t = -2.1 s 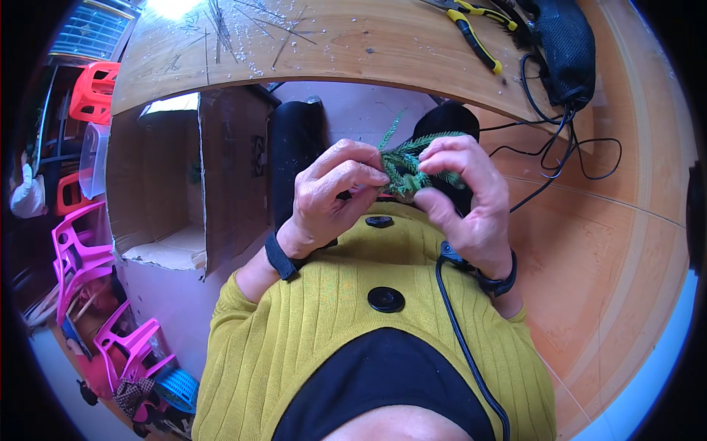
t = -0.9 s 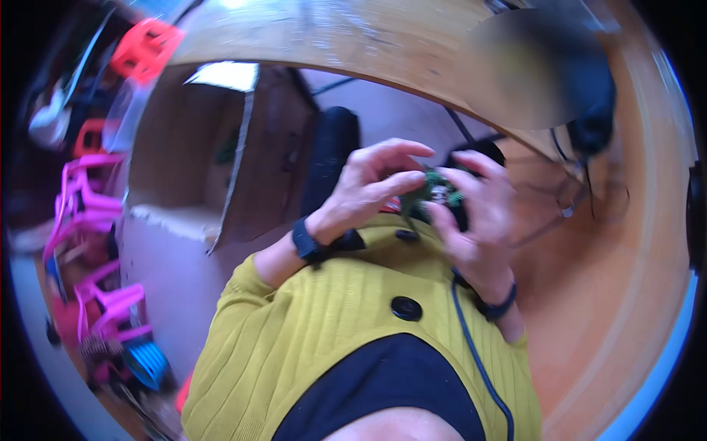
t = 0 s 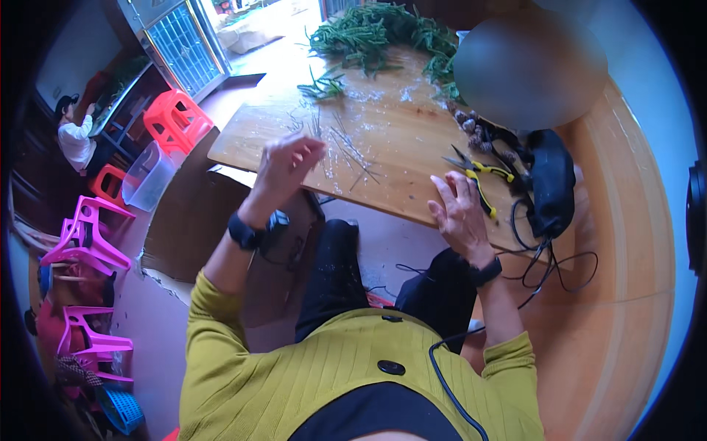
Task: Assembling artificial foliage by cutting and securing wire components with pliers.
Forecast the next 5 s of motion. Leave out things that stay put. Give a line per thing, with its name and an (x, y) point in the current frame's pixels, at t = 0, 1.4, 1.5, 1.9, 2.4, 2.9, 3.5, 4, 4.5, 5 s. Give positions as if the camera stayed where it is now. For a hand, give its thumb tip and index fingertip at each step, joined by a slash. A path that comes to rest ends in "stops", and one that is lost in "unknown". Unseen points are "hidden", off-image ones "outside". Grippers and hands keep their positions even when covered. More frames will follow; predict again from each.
thin metal wire: hidden (363, 176) (360, 180) (319, 121) (438, 208) (490, 197) (489, 194) (418, 270) (396, 288) (410, 276)
small frosted pine cone: hidden hidden hidden hidden (486, 146) (486, 146) (478, 149) (405, 250) (400, 262) (407, 267)
left hand: (320, 151)/(321, 144) (350, 214)/(351, 191) (346, 209)/(350, 194) (330, 146)/(331, 143) (413, 210)/(411, 209) (480, 150)/(474, 141) (473, 158)/(467, 149) (409, 260)/(407, 241) (406, 273)/(402, 256) (411, 278)/(411, 256)

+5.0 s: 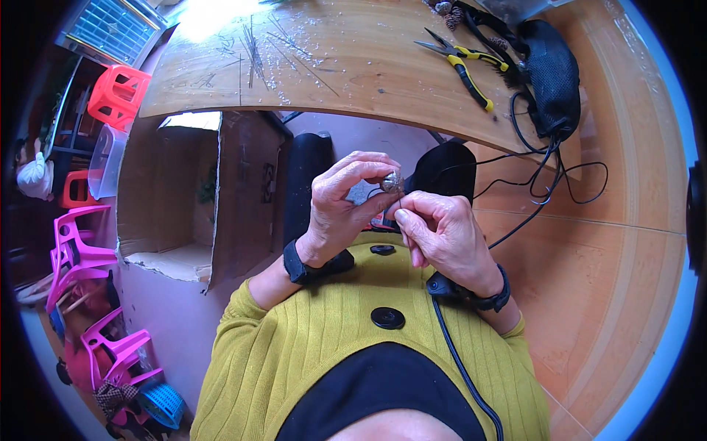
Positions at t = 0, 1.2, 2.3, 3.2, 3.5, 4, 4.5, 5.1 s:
thin metal wire: (395, 195) (393, 190) (391, 174) (385, 173) (387, 175) (382, 168) (384, 169) (382, 180)
left hand: (397, 195)/(393, 168) (386, 195)/(381, 173) (385, 197)/(388, 170) (380, 192)/(380, 167) (380, 188)/(377, 162) (380, 188)/(375, 165) (384, 186)/(381, 168) (385, 197)/(379, 177)
right hand: (398, 215)/(394, 224) (397, 203)/(394, 211) (392, 203)/(398, 216) (391, 199)/(387, 197) (390, 196)/(387, 192) (392, 196)/(391, 189) (398, 198)/(398, 189) (399, 200)/(399, 198)

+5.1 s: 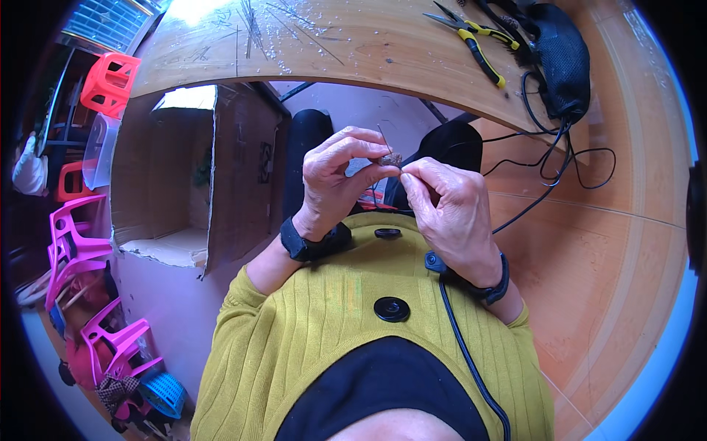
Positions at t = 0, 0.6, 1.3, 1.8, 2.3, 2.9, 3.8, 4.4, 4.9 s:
thin metal wire: (391, 153) (400, 167) (412, 172) (413, 185) (409, 190) (411, 194) (423, 177) (405, 171) (405, 169)
small frosted pine cone: (389, 161) (392, 166) (390, 185) (398, 188) (398, 189) (400, 185) (407, 187) hidden hidden
left hand: (394, 171)/(387, 150) (397, 179)/(398, 156) (397, 195)/(405, 182) (402, 199)/(412, 181) (400, 201)/(409, 179) (404, 194)/(413, 177) (407, 192)/(408, 185) (407, 183)/(409, 176) (402, 179)/(408, 172)
right hand: (409, 175)/(409, 173) (413, 181)/(417, 179) (402, 180)/(404, 172) (408, 173)/(406, 172) (408, 159)/(408, 166) (419, 148)/(415, 147) (435, 165)/(441, 144) (405, 165)/(418, 172) (408, 158)/(421, 169)

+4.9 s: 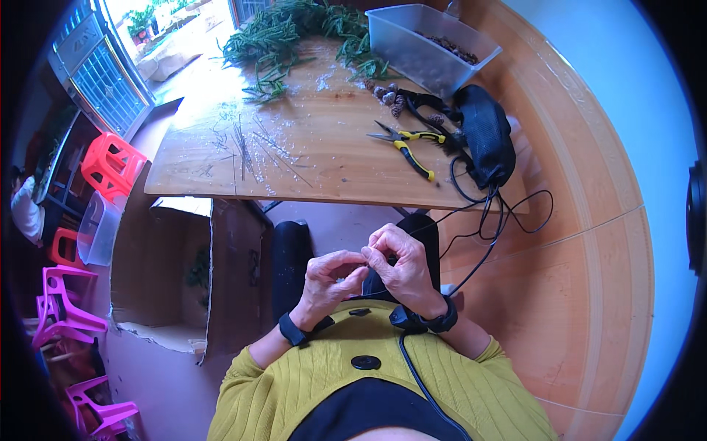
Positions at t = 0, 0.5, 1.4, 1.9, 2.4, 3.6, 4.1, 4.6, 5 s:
thin metal wire: (365, 260) (356, 274) (348, 267) (344, 246) (344, 248) (337, 237) (338, 237) (340, 241) (348, 239)
yellow and black needle-nose pliers: (401, 139) (400, 141) (391, 259) (389, 264) (390, 264) (380, 268) (380, 268) (380, 272) (389, 271)
left hand: (364, 268)/(368, 263) (343, 253)/(349, 246) (330, 247)/(343, 242) (340, 257)/(344, 246) (339, 254)/(348, 252) (334, 247)/(336, 239) (337, 246)/(337, 238) (338, 253)/(334, 241) (343, 259)/(341, 246)
right hand: (364, 252)/(375, 258) (409, 155)/(414, 120) (399, 273)/(384, 237) (396, 281)/(380, 247) (398, 274)/(382, 243) (386, 284)/(377, 246) (386, 282)/(379, 245) (390, 284)/(379, 250) (395, 282)/(385, 252)

